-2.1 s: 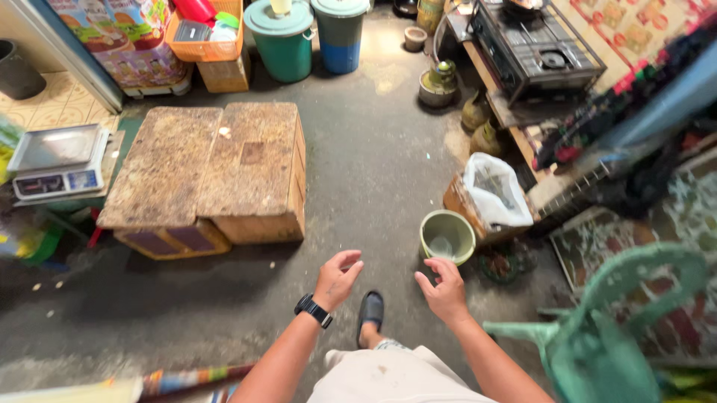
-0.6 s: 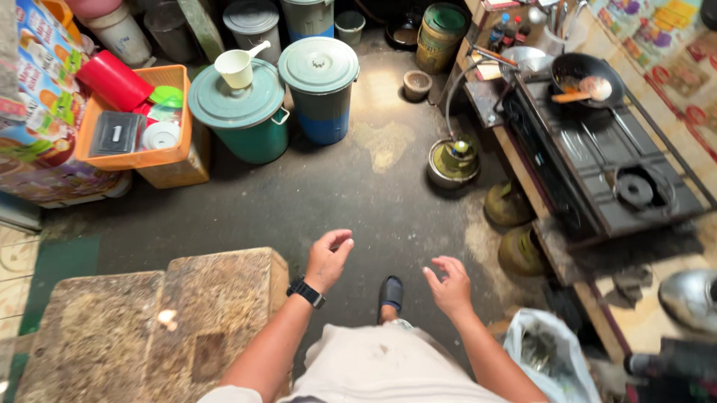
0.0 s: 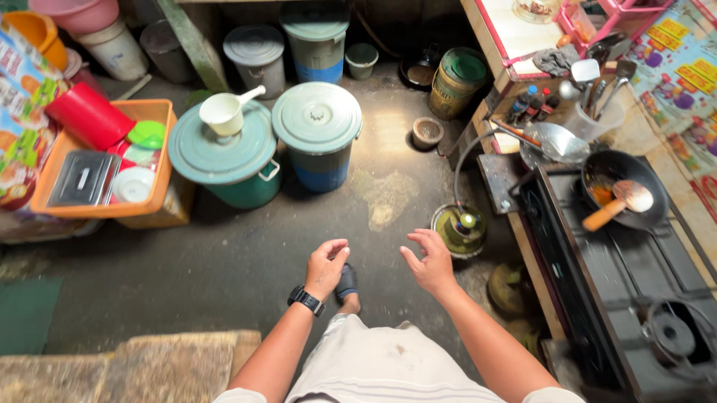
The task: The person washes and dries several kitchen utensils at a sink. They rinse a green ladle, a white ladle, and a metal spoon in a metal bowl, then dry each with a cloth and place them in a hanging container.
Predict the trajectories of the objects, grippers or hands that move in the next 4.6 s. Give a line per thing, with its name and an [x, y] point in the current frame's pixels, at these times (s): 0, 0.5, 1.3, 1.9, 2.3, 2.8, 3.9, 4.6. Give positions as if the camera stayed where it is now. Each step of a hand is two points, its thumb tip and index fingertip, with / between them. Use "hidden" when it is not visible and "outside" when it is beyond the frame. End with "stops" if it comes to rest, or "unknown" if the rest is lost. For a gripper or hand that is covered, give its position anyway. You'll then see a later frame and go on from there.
left hand: [346, 250]/[345, 243] [370, 147]/[370, 144] [405, 60]/[403, 58] [400, 22]/[398, 21] outside outside outside outside
right hand: [404, 250]/[410, 237] [418, 170]/[425, 163] [442, 59]/[446, 56] outside outside outside outside outside

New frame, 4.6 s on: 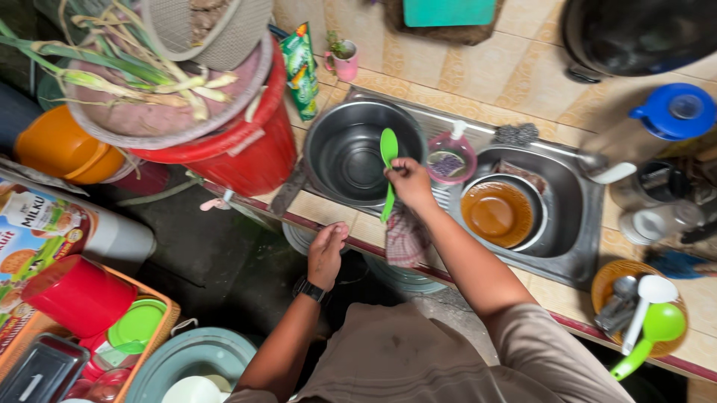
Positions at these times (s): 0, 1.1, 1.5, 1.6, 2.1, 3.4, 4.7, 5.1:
green plastic ladle: [390, 166] [350, 154] [351, 135] [354, 131] [372, 111] [350, 142] [385, 126] [395, 142]
red and white checkered cloth: [406, 237] [406, 237] [406, 237] [406, 237] [406, 237] [421, 219] [393, 110] [427, 101]
left hand: [338, 230]/[344, 225] [327, 195]/[329, 191] [340, 122]/[351, 132] [335, 118]/[345, 123] [341, 140]/[350, 147] [354, 149]/[356, 153] [388, 146]/[391, 155] [392, 159]/[395, 168]
right hand: [385, 170]/[392, 164] [352, 154]/[347, 154] [354, 141]/[356, 152] [357, 135]/[358, 145] [371, 125]/[371, 134] [427, 211]/[432, 195] [391, 129]/[387, 128] [433, 96]/[434, 85]

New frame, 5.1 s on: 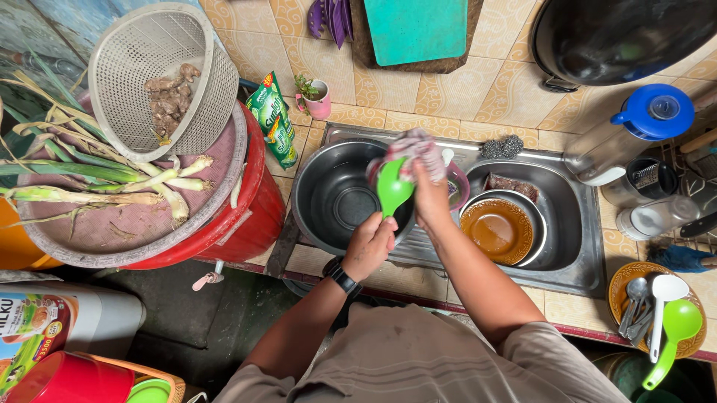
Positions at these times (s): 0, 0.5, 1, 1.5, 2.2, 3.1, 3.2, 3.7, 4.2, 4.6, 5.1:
green plastic ladle: [390, 205] [332, 181] [338, 196] [377, 217] [371, 239] [325, 210] [321, 208] [339, 259] [335, 393] outside outside
red and white checkered cloth: [414, 157] [360, 200] [370, 225] [388, 209] [405, 203] [377, 270] [390, 270] [404, 269] [420, 281] stops
left hand: [390, 223]/[394, 230] [345, 202]/[355, 185] [341, 195]/[359, 200] [383, 230]/[389, 236] [384, 242]/[383, 259] [328, 203]/[357, 197] [323, 200]/[352, 195] [341, 253]/[362, 246] [333, 388]/[347, 362] outside outside
right hand: [422, 155]/[420, 142] [357, 220]/[355, 201] [370, 251]/[366, 241] [388, 227]/[411, 179] [388, 215]/[393, 189] [390, 283]/[380, 251] [400, 285]/[393, 255] [414, 285]/[409, 245] [392, 353]/[380, 332] outside outside

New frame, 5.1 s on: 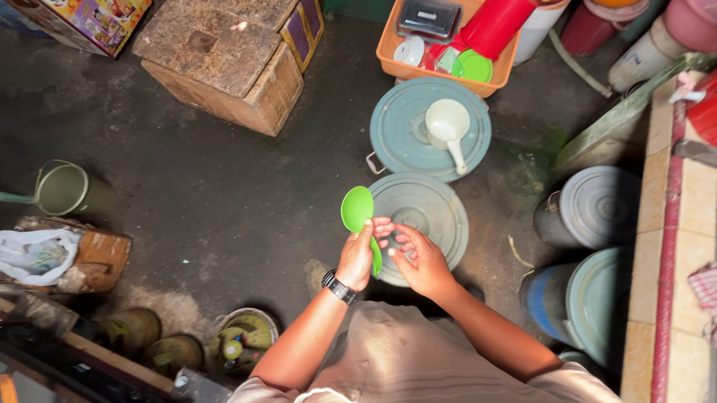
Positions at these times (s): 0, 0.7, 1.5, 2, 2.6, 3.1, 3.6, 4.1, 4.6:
green plastic ladle: [363, 225] [347, 217] [306, 140] [300, 52] [321, 37] [324, 4] outside outside outside
left hand: [368, 220]/[388, 222] [351, 212]/[374, 211] [310, 155]/[321, 157] [266, 151]/[266, 160] [287, 72]/[288, 61] [306, 38]/[308, 43] [278, 4]/[278, 9] outside outside
right hand: [391, 255]/[398, 226] [371, 233]/[368, 217] [313, 123]/[313, 123] [324, 37]/[324, 38] [343, 20]/[343, 21] outside outside outside outside

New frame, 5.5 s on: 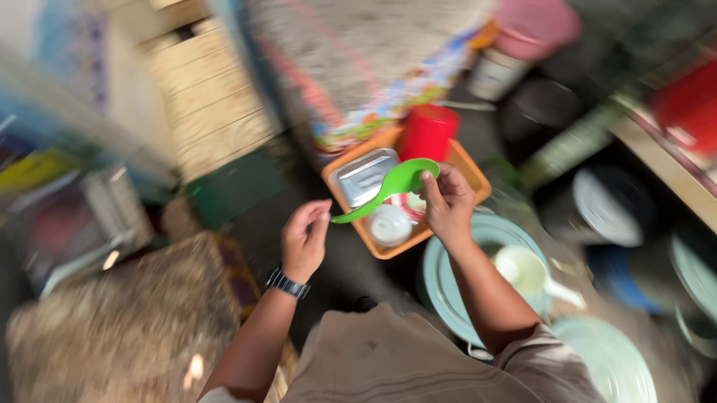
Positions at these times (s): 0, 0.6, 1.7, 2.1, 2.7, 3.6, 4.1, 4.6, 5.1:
green plastic ladle: [388, 187] [146, 174] outside hidden hidden hidden hidden hidden hidden
left hand: [324, 215]/[325, 205] [131, 209]/[135, 199] outside outside [40, 125]/[47, 123] [276, 134]/[282, 132] [453, 237]/[458, 239] [580, 348]/[579, 352] outside
right hand: [426, 172]/[425, 168] [159, 144]/[153, 139] outside outside [66, 90]/[46, 81] [290, 147]/[288, 134] [469, 274]/[476, 263] outside outside

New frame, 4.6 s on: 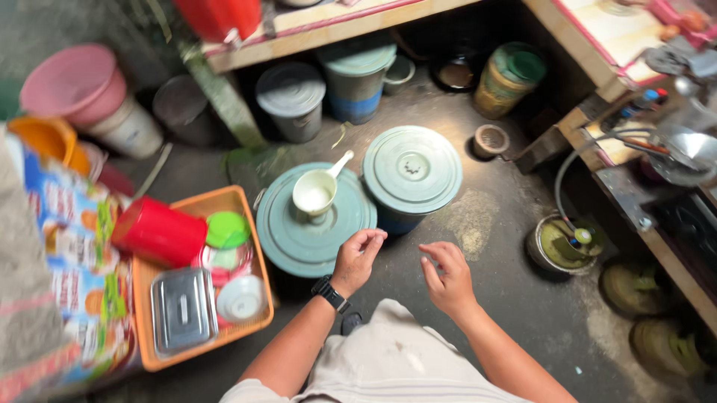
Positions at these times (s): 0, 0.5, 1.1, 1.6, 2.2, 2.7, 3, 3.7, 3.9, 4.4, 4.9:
lime green plastic ladle: outside outside outside outside outside outside [501, 5] outside outside [388, 3] outside
left hand: [380, 235]/[384, 234] [463, 211]/[465, 213] [599, 168]/[598, 169] [604, 114]/[603, 116] [586, 27]/[584, 29] outside outside outside outside outside outside
right hand: [424, 257]/[422, 245] [500, 247]/[501, 236] [643, 184]/[646, 173] [647, 109]/[647, 99] [605, 34]/[603, 29] outside outside/[524, 1] outside outside outside outside

